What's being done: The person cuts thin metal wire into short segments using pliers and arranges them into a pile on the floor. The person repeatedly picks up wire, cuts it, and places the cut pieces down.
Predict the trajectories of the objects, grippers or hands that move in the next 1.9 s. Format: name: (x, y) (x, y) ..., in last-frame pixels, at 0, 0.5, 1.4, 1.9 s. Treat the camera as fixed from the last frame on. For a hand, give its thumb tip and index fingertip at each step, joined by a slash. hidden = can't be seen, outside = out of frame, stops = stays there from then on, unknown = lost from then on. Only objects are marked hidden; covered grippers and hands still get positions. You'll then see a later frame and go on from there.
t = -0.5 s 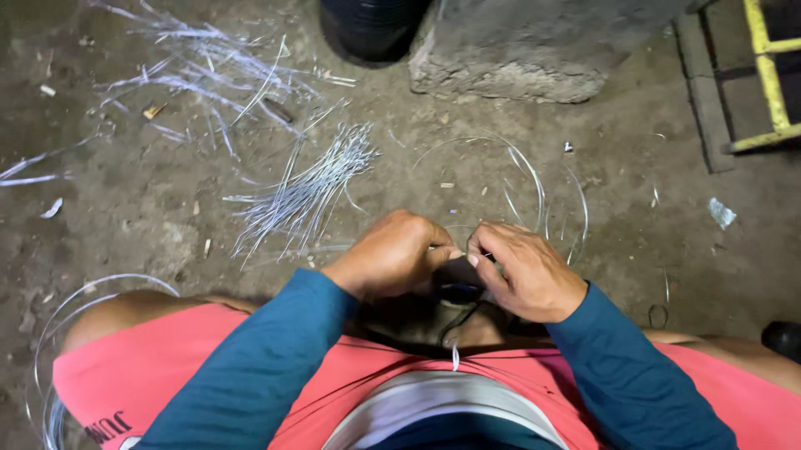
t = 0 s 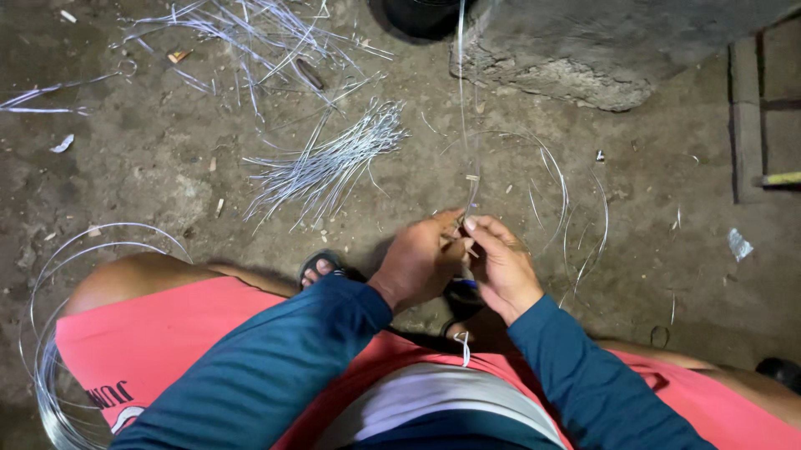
bunch of long thin metal wires: (471, 125) (447, 75) (474, 28) (509, 62)
pliers with blue and cream handles: (466, 285) (449, 277) (495, 229) (498, 250)
left hand: (465, 244)/(468, 224) (447, 206)/(452, 191) (432, 200)/(444, 195) (446, 222)/(454, 220)
right hand: (472, 223)/(468, 222) (450, 289)/(458, 266) (487, 250)/(486, 246) (489, 268)/(493, 255)

